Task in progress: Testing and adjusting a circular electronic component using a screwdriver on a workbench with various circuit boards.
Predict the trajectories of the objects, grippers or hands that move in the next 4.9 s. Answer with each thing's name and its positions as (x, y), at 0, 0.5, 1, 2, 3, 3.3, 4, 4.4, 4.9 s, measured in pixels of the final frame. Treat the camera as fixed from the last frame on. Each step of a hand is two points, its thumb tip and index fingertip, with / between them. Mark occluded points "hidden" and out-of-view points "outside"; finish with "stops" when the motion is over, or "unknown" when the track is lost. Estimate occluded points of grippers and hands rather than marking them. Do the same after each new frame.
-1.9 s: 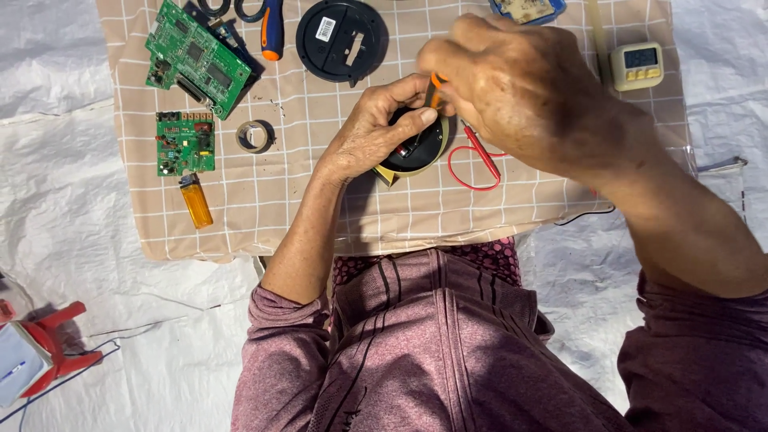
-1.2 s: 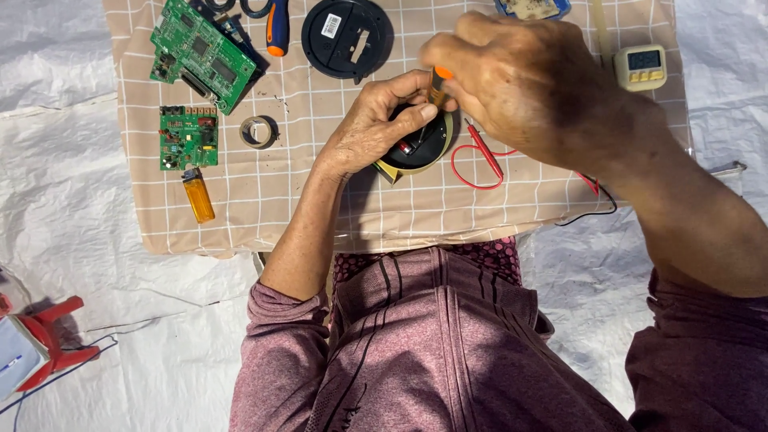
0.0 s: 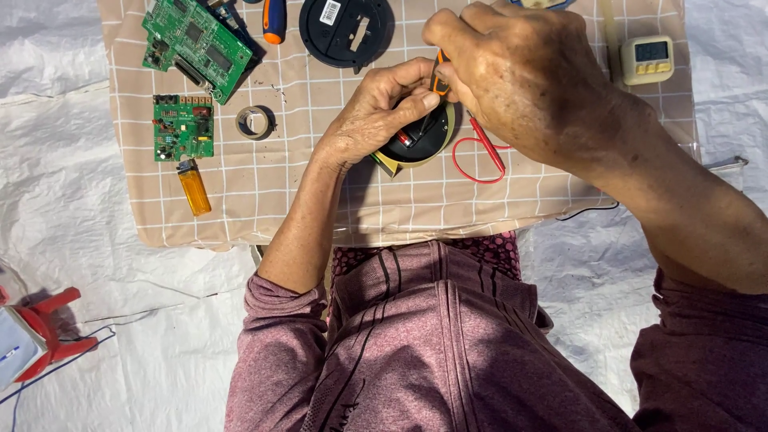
orange and black screwdriver: (439, 82) (438, 80) (438, 90) (440, 77) (510, 75) (525, 101) (501, 88) (477, 84) (469, 87)
left hand: (439, 103)/(452, 84) (439, 111)/(446, 95) (434, 109)/(448, 94) (436, 111)/(439, 92) (388, 111)/(385, 114) (398, 129)/(396, 126) (382, 126)/(381, 122) stops
right hand: (448, 61)/(452, 51) (432, 98)/(424, 30) (455, 68)/(415, 45) (438, 88)/(417, 21) (521, 72)/(541, 44) (543, 91)/(566, 75) (503, 87)/(525, 61) (468, 87)/(492, 58) (461, 92)/(480, 59)

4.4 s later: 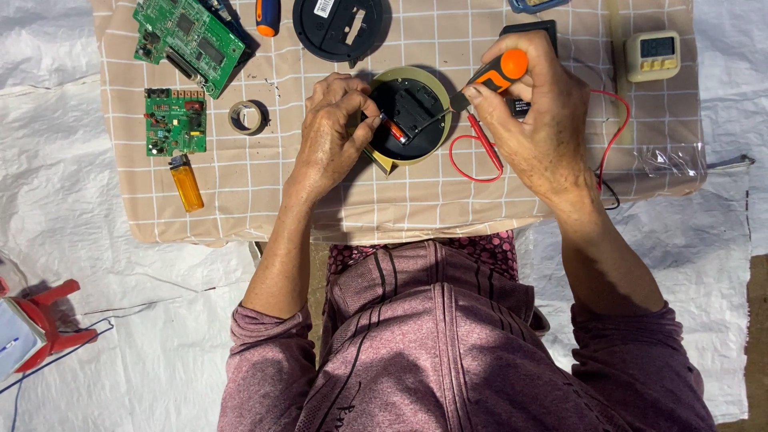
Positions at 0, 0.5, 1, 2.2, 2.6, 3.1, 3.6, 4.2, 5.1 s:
orange and black screwdriver: (478, 86) (469, 89) (466, 90) (440, 83) (443, 98) (437, 100) (433, 83) (426, 78) (426, 64)
left hand: (376, 125)/(374, 124) (377, 126)/(373, 126) (378, 124)/(374, 124) (441, 120)/(447, 103) (441, 121)/(449, 101) (436, 123)/(445, 106) (426, 117)/(432, 95) (422, 111)/(434, 91) (421, 100)/(427, 85)
right hand: (468, 89)/(493, 59) (461, 94)/(480, 60) (459, 96)/(475, 62) (424, 77)/(455, 62) (444, 72)/(467, 55) (451, 84)/(443, 62) (424, 82)/(449, 56) (435, 66)/(425, 41) (412, 76)/(417, 37)

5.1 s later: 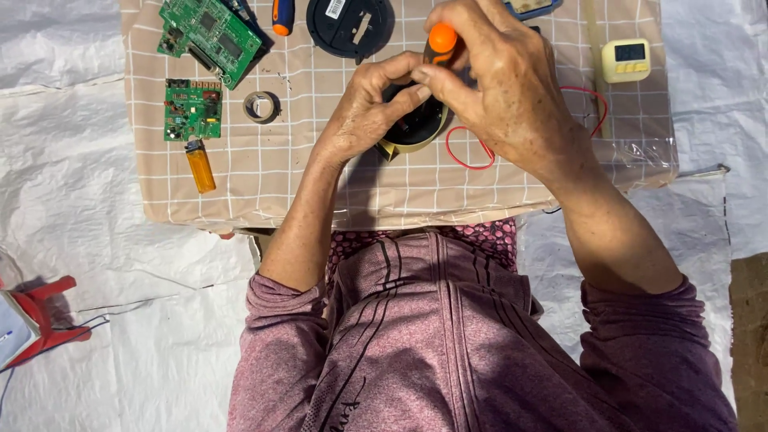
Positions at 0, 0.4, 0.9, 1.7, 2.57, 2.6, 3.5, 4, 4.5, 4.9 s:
orange and black screwdriver: (438, 58) (484, 71) (514, 101) (465, 108) (453, 107) (453, 107) (451, 117) (461, 115) (453, 116) (453, 118)
left hand: (429, 95)/(435, 82) (398, 93)/(404, 62) (374, 116)/(383, 106) (375, 163)/(365, 148) stops
right hand: (424, 70)/(432, 33) (468, 71)/(488, 53) (504, 98)/(527, 80) (458, 111)/(469, 91) (447, 113)/(457, 86) (447, 114)/(457, 86) (453, 128)/(453, 98) (463, 128)/(468, 94) (454, 128)/(457, 98) (453, 130)/(456, 101)

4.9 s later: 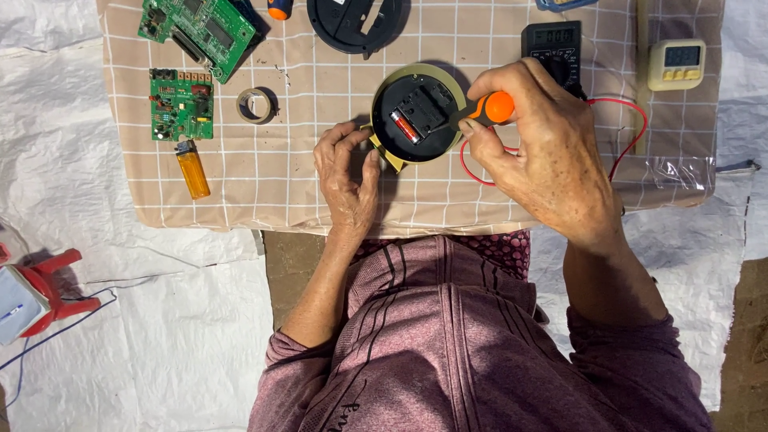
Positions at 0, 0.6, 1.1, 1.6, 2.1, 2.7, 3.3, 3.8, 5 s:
orange and black screwdriver: (472, 113) (465, 114) (467, 114) (459, 108) (468, 93) (472, 77) (467, 80) (473, 68) (474, 65)
left hand: (376, 150)/(369, 134) (374, 150)/(368, 133) (372, 151)/(365, 133) (421, 142)/(430, 106) (447, 119)/(459, 81) (470, 106)/(488, 83) (470, 109)/(483, 88) (465, 116)/(487, 75) (457, 113)/(473, 87)
right hand: (471, 125)/(478, 93) (464, 128)/(469, 98) (468, 127)/(471, 99) (472, 128)/(464, 74) (460, 99)/(455, 68) (483, 76)/(489, 31) (493, 74)/(474, 38) (460, 64)/(498, 56) (453, 71)/(493, 44)

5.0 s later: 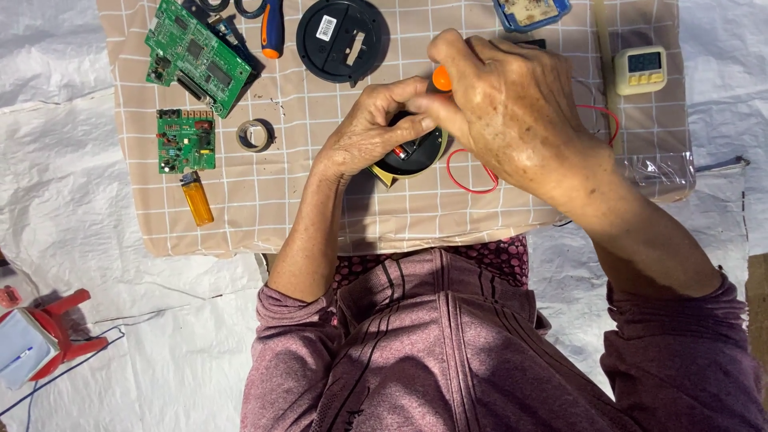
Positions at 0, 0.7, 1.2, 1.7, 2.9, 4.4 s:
orange and black screwdriver: (438, 84) (424, 107) (425, 110) (426, 104) (435, 91) (430, 82)
right hand: (422, 90)/(451, 65) (442, 95)/(415, 91) (443, 105)/(401, 85) (447, 98)/(412, 79) (434, 97)/(422, 60) (424, 86)/(425, 51)

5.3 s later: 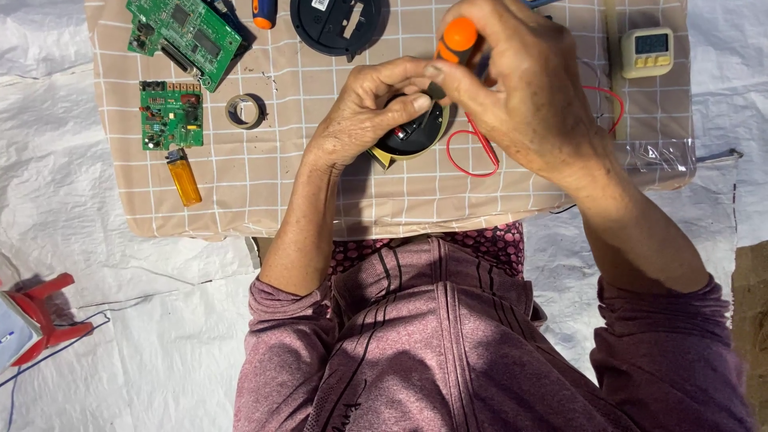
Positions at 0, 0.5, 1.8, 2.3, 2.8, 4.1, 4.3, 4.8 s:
orange and black screwdriver: (446, 62) (439, 69) (432, 75) (431, 76) (433, 88) (420, 90) (424, 79) (414, 97)
left hand: (428, 109)/(435, 78) (400, 91)/(407, 62) (405, 95)/(412, 70) (404, 94)/(413, 69) (422, 108)/(434, 76) (434, 120)/(444, 98) (433, 120)/(445, 93) (432, 120)/(435, 107)
right hand: (429, 62)/(452, 41) (433, 77)/(442, 51) (416, 87)/(430, 56) (416, 88)/(430, 61) (435, 97)/(420, 50) (436, 77)/(419, 73) (416, 73)/(448, 65) (423, 86)/(410, 79)

